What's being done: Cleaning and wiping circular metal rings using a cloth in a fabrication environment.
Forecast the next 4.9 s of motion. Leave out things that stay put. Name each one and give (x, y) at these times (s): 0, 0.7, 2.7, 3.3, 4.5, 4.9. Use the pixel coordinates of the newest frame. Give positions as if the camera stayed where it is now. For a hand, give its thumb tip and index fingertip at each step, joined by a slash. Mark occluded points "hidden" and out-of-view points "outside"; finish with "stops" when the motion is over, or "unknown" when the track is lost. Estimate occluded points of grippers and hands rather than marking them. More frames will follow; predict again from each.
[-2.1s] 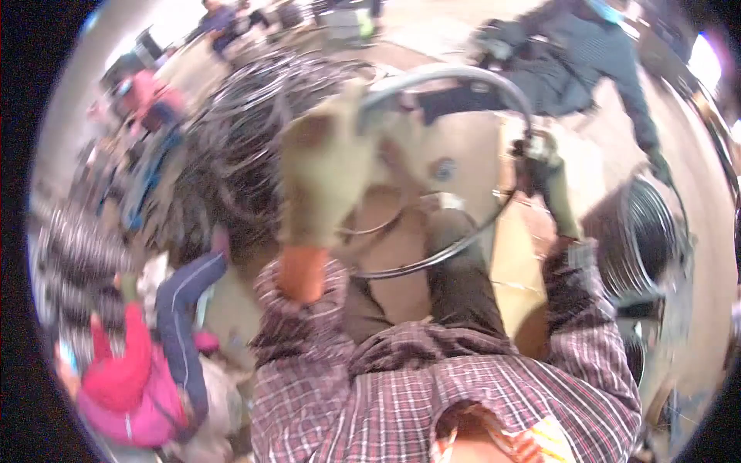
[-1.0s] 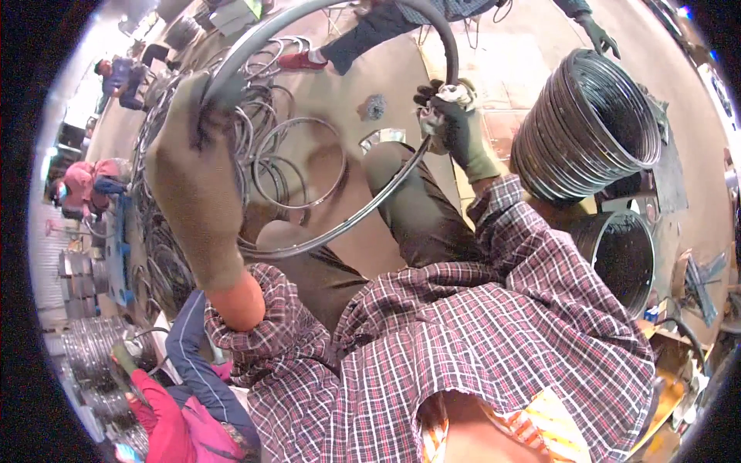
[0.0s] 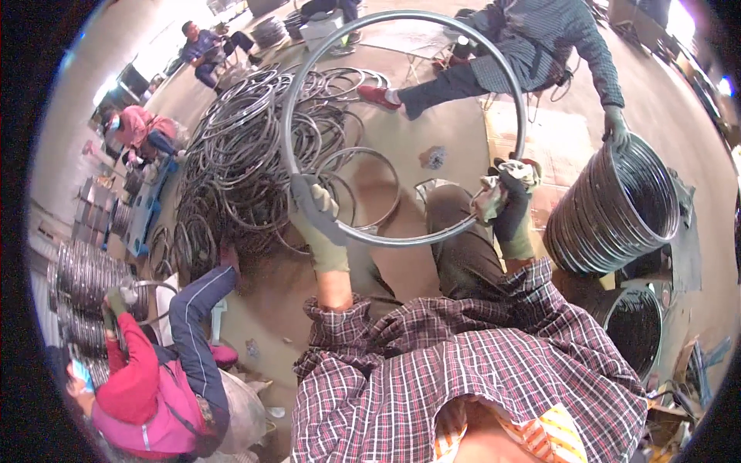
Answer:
metal ring: (404, 127) (396, 136) (359, 142) (368, 146) (367, 134) (352, 116)
crumpled patterned cloth: (505, 188) (554, 141) (436, 194) (329, 140) (528, 100) (556, 161)
left hand: (297, 179)/(310, 181) (289, 176)/(307, 178) (258, 99)/(295, 86) (282, 171)/(295, 184) (254, 308)/(277, 298) (184, 215)/(253, 240)
right hand: (508, 174)/(504, 164) (541, 137)/(551, 120) (413, 192)/(431, 152) (340, 100)/(296, 65) (507, 112)/(508, 97) (475, 181)/(466, 157)

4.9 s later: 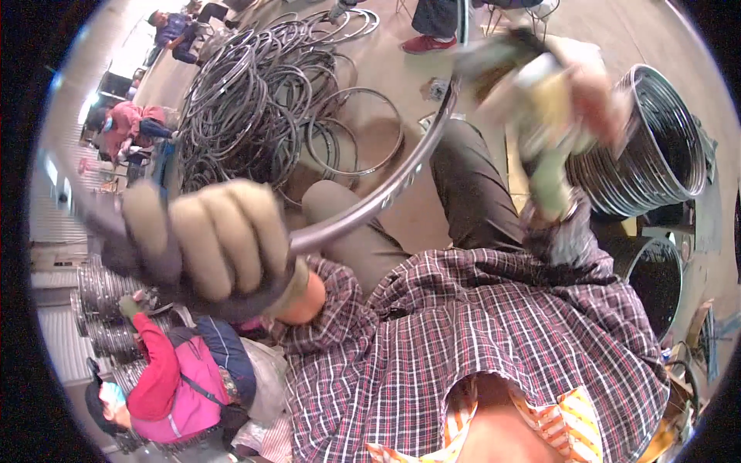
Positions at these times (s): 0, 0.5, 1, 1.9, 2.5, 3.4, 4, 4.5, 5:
metal ring: (255, 81) (246, 86) (267, 39) (400, 195) (402, 195) (374, 190) (378, 186) (396, 166) (351, 111)
crumpled patterned cloth: (550, 98) (428, 178) (452, 86) (512, 78) (345, 134) (357, 112) (421, 87) (515, 60) (504, 119)
left hand: (110, 254)/(166, 264) (114, 212)/(135, 206) (140, 228)/(171, 253) (397, 280)/(409, 270) (409, 294)/(407, 287) (251, 187)/(278, 180) (270, 201)/(286, 179) (238, 212)/(268, 186) (202, 266)/(209, 228)
right hand: (451, 124)/(436, 97) (427, 153)/(398, 135) (434, 88)/(426, 67) (508, 83)/(496, 72) (344, 136)/(329, 131) (347, 100)/(329, 75) (424, 75)/(415, 58) (507, 70)/(504, 54) (508, 121)/(496, 114)

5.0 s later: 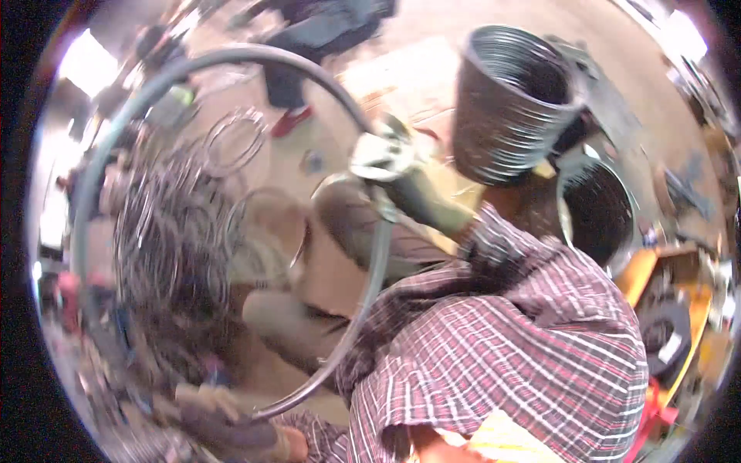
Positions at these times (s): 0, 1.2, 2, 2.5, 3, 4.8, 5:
metal ring: (234, 229) (271, 185) (264, 70) (469, 96) (660, 184) (609, 214) (611, 208)
crumpled patterned cloth: (387, 156) (406, 148) (419, 166) (504, 192) (650, 271) (629, 265) (603, 235)
left hand: (186, 415)/(174, 380) (217, 268)/(211, 246) (185, 209)/(189, 177) (358, 143)/(386, 129) (447, 175)/(457, 163) (433, 179)/(444, 170) (437, 178)/(445, 169)
right hand: (391, 157)/(377, 154) (390, 165)/(385, 162) (396, 188)/(386, 188) (473, 203)/(474, 202) (635, 260)/(631, 264) (621, 278)/(623, 282) (605, 257)/(608, 254)

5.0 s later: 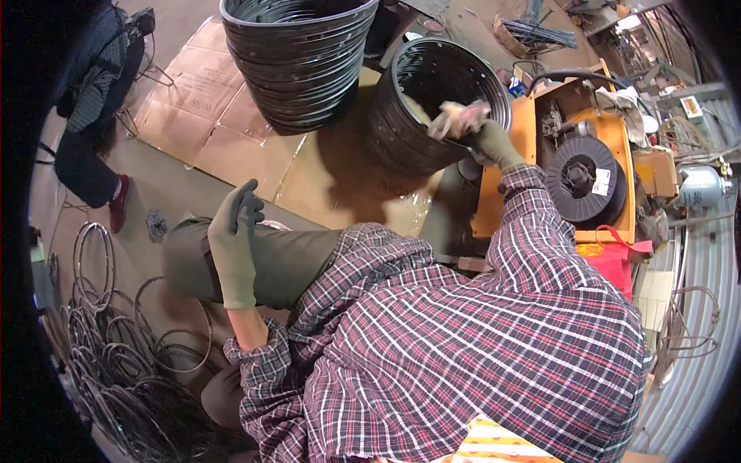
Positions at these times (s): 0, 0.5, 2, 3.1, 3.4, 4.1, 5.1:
metal ring: (452, 91) (454, 95) (448, 100) hidden hidden hidden (375, 60)
crumpled patterned cloth: (459, 119) (430, 142) (432, 137) (258, 115) (266, 282) (268, 277) (98, 250)
metal ring: (174, 324) (174, 324) (174, 324) (174, 324) (174, 324) (192, 335) (143, 299)
left hand: (250, 201)/(253, 184) (255, 204)/(255, 185) (262, 204)/(256, 188) (193, 289)/(193, 281) (240, 344)/(245, 346) (216, 365)/(222, 362) (155, 362)/(153, 362)
right hand: (474, 137)/(476, 133) (451, 138)/(449, 133) (446, 135)/(449, 132) (261, 104)/(251, 99) (246, 263)/(227, 264) (265, 271)/(241, 264) (104, 240)/(84, 250)

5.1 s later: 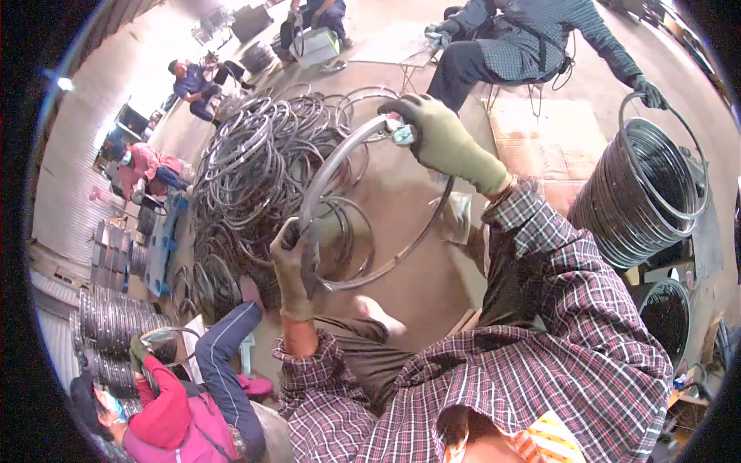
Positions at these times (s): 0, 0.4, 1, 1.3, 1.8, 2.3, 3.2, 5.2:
crumpled patterned cloth: (399, 128) (397, 168) (418, 183) (416, 190) (412, 202) (453, 181) (463, 152) (436, 162)
metal ring: (377, 203) (379, 213) (408, 238) (409, 221) (415, 227) (411, 228) (407, 217) (416, 222)
left hand: (313, 228)/(311, 223) (360, 204)/(353, 199) (374, 219)/(381, 226) (381, 216)/(388, 227) (384, 223)/(392, 236) (363, 230)/(373, 243) (344, 243)/(360, 255) (376, 220)/(382, 221)
right hand: (412, 133)/(391, 109) (406, 170)/(391, 153) (429, 177)/(409, 159) (414, 196)/(384, 183) (426, 196)/(405, 184) (445, 188)/(424, 173) (461, 163)/(453, 156) (436, 163)/(427, 155)

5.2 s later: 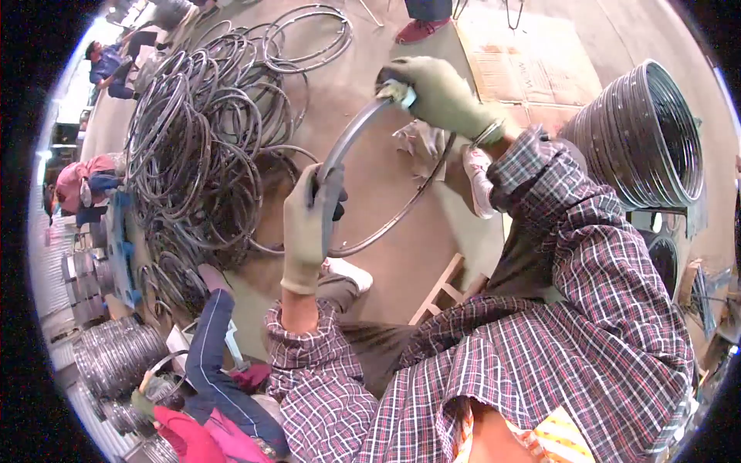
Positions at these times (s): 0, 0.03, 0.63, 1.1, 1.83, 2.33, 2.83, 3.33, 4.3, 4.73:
crumpled patterned cloth: (398, 94) (392, 102) (377, 142) (397, 105) (356, 176) (406, 81) (357, 161) (370, 120) (421, 47) (376, 98)
metal ring: (384, 174) (385, 171) (381, 185) (389, 179) (388, 158) (382, 169) (371, 184) (362, 184) (379, 146) (354, 159)
left hand: (334, 180)/(341, 177) (334, 177)/(341, 175) (329, 176)/(350, 194) (323, 183)/(341, 193) (319, 176)/(338, 184) (315, 180)/(336, 190) (336, 171)/(350, 182) (309, 176)/(330, 183) (344, 163)/(349, 152) (333, 173)/(336, 159)
right hand: (399, 95)/(386, 86) (392, 109)/(378, 101) (388, 130)/(358, 120) (394, 105)/(377, 92) (364, 147)/(338, 136) (398, 106)/(372, 85) (369, 156)/(339, 149) (381, 124)/(349, 110) (428, 62)/(399, 42) (373, 124)/(341, 98)

